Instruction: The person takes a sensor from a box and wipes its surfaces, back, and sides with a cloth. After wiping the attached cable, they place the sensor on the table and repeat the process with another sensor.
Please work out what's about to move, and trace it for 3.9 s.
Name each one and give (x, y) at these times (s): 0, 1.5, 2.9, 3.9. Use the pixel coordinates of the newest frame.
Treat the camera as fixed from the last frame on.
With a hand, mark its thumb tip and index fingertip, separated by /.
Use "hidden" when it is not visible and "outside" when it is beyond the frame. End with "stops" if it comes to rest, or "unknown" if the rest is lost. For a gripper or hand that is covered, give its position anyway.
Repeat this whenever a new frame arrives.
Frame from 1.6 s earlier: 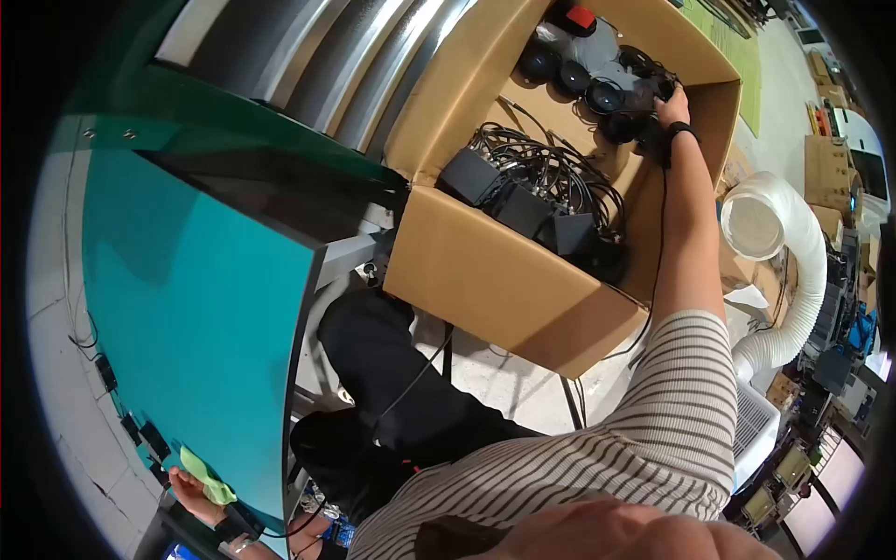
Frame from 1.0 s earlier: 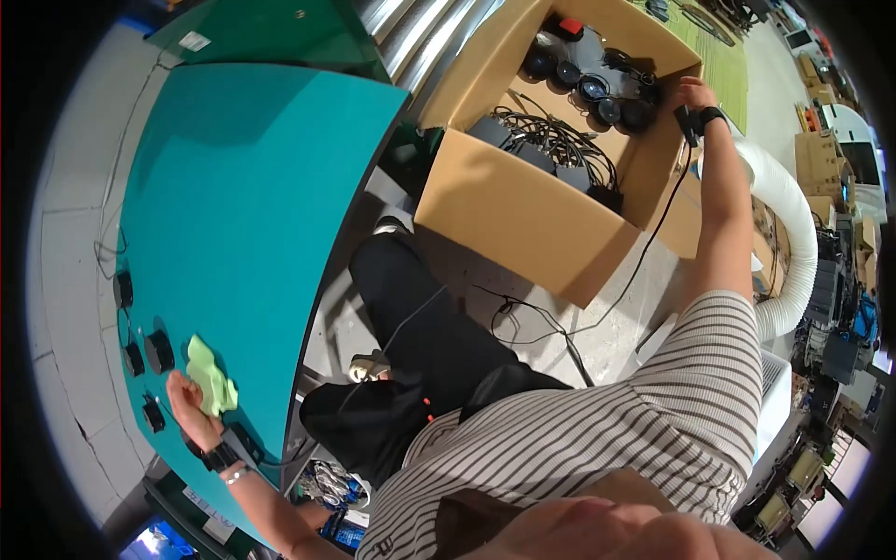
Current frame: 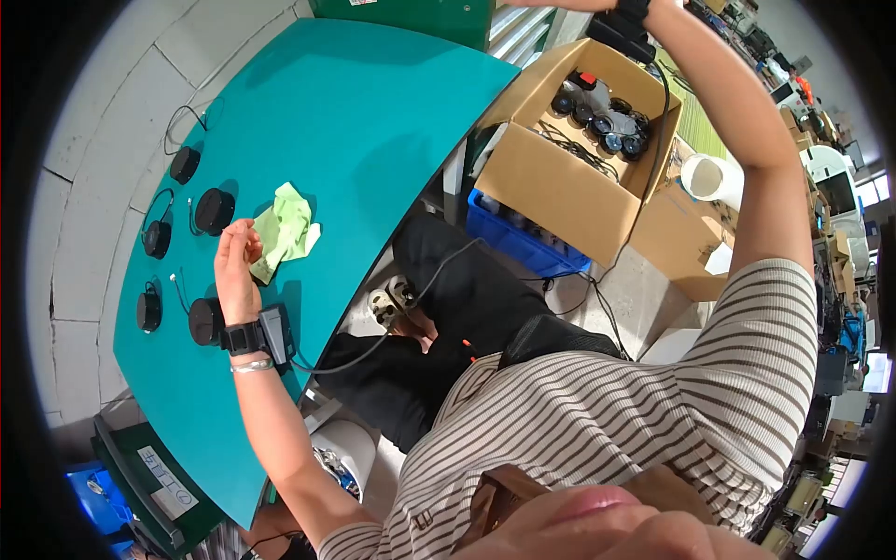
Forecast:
light green cloth: (284, 230) (284, 230) (260, 223) (258, 227)
round black sensor with cable: (185, 164) (185, 164) (185, 164) (235, 162)

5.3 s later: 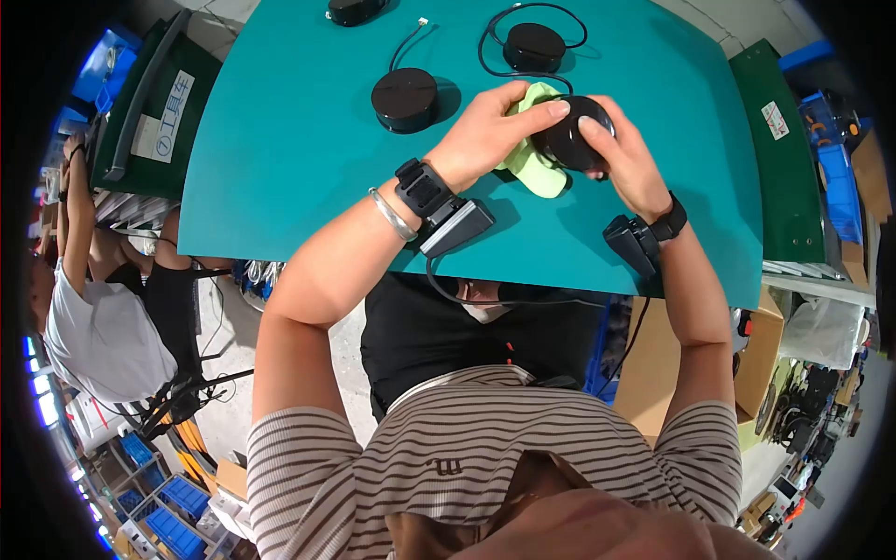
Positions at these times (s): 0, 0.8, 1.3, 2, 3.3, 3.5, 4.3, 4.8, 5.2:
light green cloth: (536, 157) (535, 142) (535, 144) (544, 143) (550, 128) (548, 130) (540, 120) (548, 144) (550, 163)
round black sensor with cable: (573, 133) (584, 147) (592, 129) (594, 124) (614, 131) (614, 139) (602, 139) (592, 142) (601, 130)
left hand: (556, 102)/(561, 112) (546, 114)/(549, 113) (546, 108)/(546, 116) (545, 107)/(542, 119) (549, 103)/(553, 109) (546, 102)/(551, 107) (539, 101)/(532, 100) (551, 119)/(544, 125) (559, 147)/(550, 152)
right hand: (592, 117)/(576, 106) (577, 146)/(569, 110) (599, 110)/(577, 114) (569, 144)/(595, 87) (649, 92)/(574, 107) (646, 95)/(575, 115) (630, 101)/(568, 121) (621, 100)/(555, 95) (637, 98)/(578, 90)

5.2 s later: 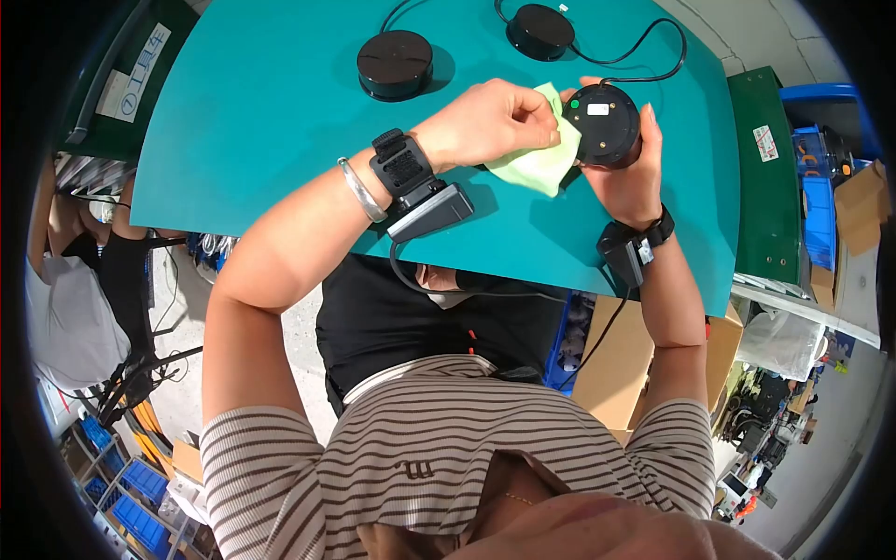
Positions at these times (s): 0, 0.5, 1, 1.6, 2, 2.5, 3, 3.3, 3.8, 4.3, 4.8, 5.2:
light green cloth: (540, 151) (559, 132) (535, 117) (515, 130) (516, 125) (544, 148) (527, 141) (531, 111) (547, 100) (551, 107) (555, 108) (554, 88)
round black sensor with cable: (602, 126) (600, 105) (579, 135) (593, 128) (589, 120) (600, 85) (602, 94) (591, 109) (589, 104) (564, 130) (566, 133) (563, 122)
left hand: (557, 137)/(545, 141) (566, 128)/(564, 104) (548, 86)/(551, 81) (542, 96)/(542, 101) (542, 87)/(539, 101) (553, 103)/(549, 110) (548, 98)/(545, 105) (549, 77)/(553, 70) (560, 92)/(552, 67) (559, 114)/(565, 80) (565, 121)/(570, 81) (569, 105)/(565, 80)
right hand: (647, 101)/(585, 81) (624, 102)/(581, 75) (565, 149)/(583, 89) (600, 118)/(593, 103) (602, 115)/(582, 109) (619, 101)/(586, 96) (604, 111)/(592, 91) (607, 115)/(585, 89) (635, 105)/(575, 94) (604, 107)/(542, 104) (602, 109)/(542, 107) (606, 110)/(544, 112)

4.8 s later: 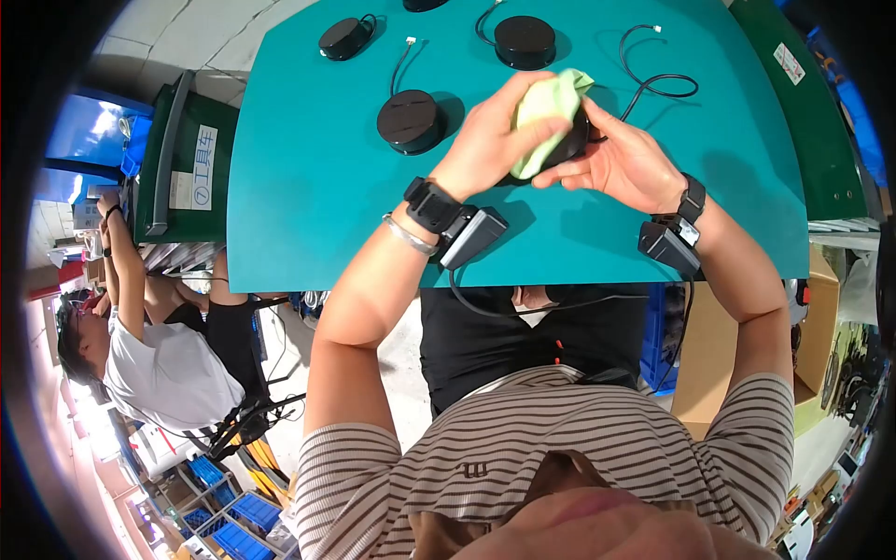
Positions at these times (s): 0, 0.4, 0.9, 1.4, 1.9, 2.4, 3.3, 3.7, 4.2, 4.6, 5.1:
light green cloth: (549, 115) (539, 97) (541, 97) (548, 104) (538, 84) (559, 116) (576, 100) (536, 55) (558, 95) (563, 113) (564, 86)
round black sensor with cable: (570, 133) (562, 124) (573, 116) (579, 118) (576, 108) (579, 131) (586, 131) (586, 113) (592, 136) (587, 130) (584, 131)
left hand: (560, 124)/(554, 83) (555, 108)/(551, 83) (556, 102)/(558, 73) (573, 121)/(560, 73) (502, 72)/(541, 70) (566, 116)/(561, 69) (568, 113)/(559, 69) (531, 87)/(549, 76) (564, 130)/(551, 76) (578, 163)/(560, 84) (559, 101)/(558, 72)
right hand: (591, 98)/(541, 117) (594, 98)/(544, 121) (605, 88)/(548, 109) (604, 93)/(550, 111) (612, 85)/(552, 111) (597, 99)/(549, 113) (608, 88)/(565, 107) (611, 84)/(562, 112) (602, 94)/(587, 141) (584, 116)/(563, 100) (592, 95)/(576, 134)

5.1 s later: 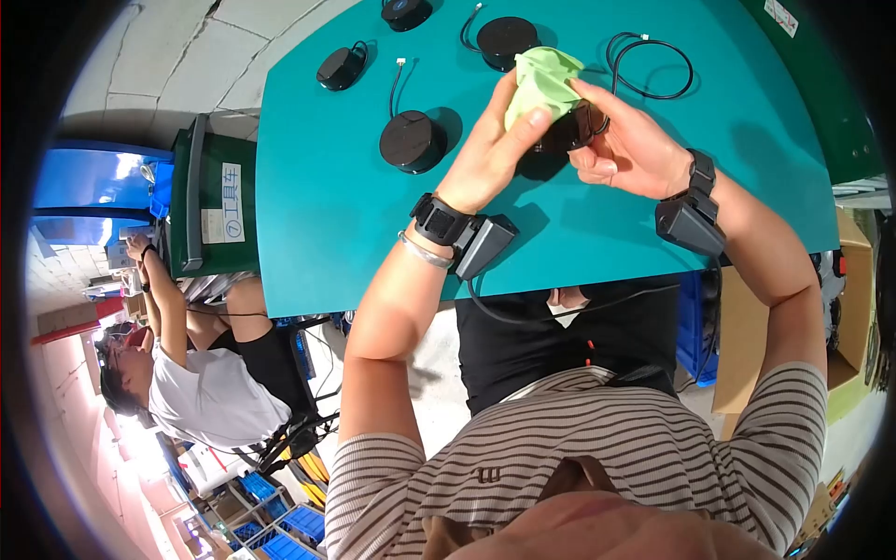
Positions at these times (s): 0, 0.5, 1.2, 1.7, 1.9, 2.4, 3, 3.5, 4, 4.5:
light green cloth: (543, 84) (538, 76) (540, 73) (514, 67) (516, 68) (534, 73) (522, 95) (515, 94) (499, 92) (497, 87)
round black sensor with cable: (573, 126) (566, 112) (547, 136) (555, 105) (557, 105) (571, 108) (564, 109) (558, 105) (552, 101) (548, 126)
left hand: (536, 102)/(539, 70) (496, 82)/(531, 65) (510, 91)/(531, 75) (498, 90)/(521, 78) (506, 93)/(526, 80) (536, 108)/(529, 75) (531, 107)/(533, 83) (516, 101)/(531, 88) (502, 95)/(542, 101) (507, 95)/(543, 104)
right hand: (574, 88)/(566, 131) (586, 74)/(581, 120) (561, 119)/(541, 106) (575, 94)/(557, 78) (571, 109)/(555, 73) (555, 153)/(553, 63) (557, 158)/(542, 60) (558, 160)/(539, 66) (557, 155)/(537, 65) (563, 175)/(530, 74)

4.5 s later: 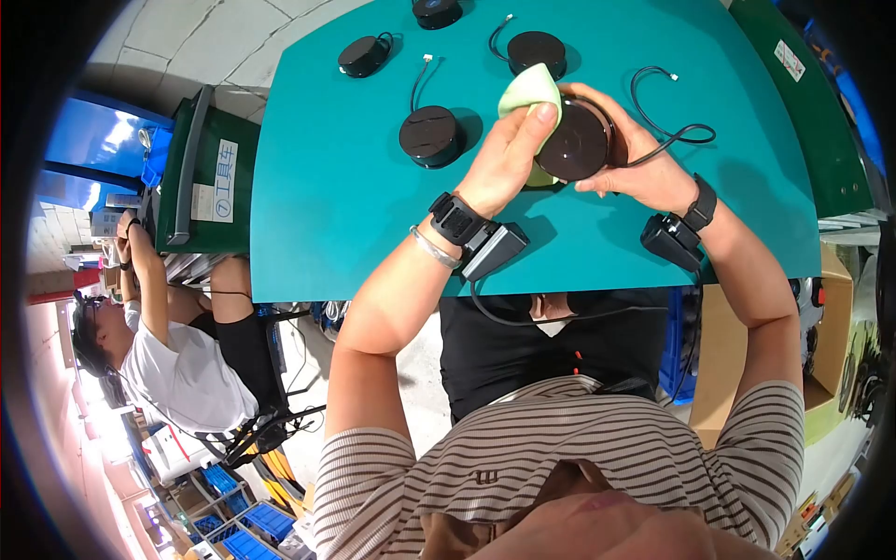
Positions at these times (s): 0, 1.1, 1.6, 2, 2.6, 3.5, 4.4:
light green cloth: (531, 95) (528, 109) (540, 132) (508, 109) (524, 99) (559, 143) (532, 121)
round black sensor with cable: (575, 137) (574, 144) (584, 102) (568, 146) (588, 101) (592, 103) (569, 145)
left hand: (544, 103)/(568, 117) (550, 115)/(558, 123) (553, 112)/(567, 114) (529, 98)/(554, 111) (543, 111)/(558, 117) (565, 135)/(570, 129) (541, 126)/(551, 115)
right hand: (584, 184)/(564, 88) (582, 151)/(566, 132) (614, 93)/(583, 84) (591, 122)/(564, 117) (619, 85)/(590, 86) (612, 91)/(598, 73) (570, 185)/(560, 100)

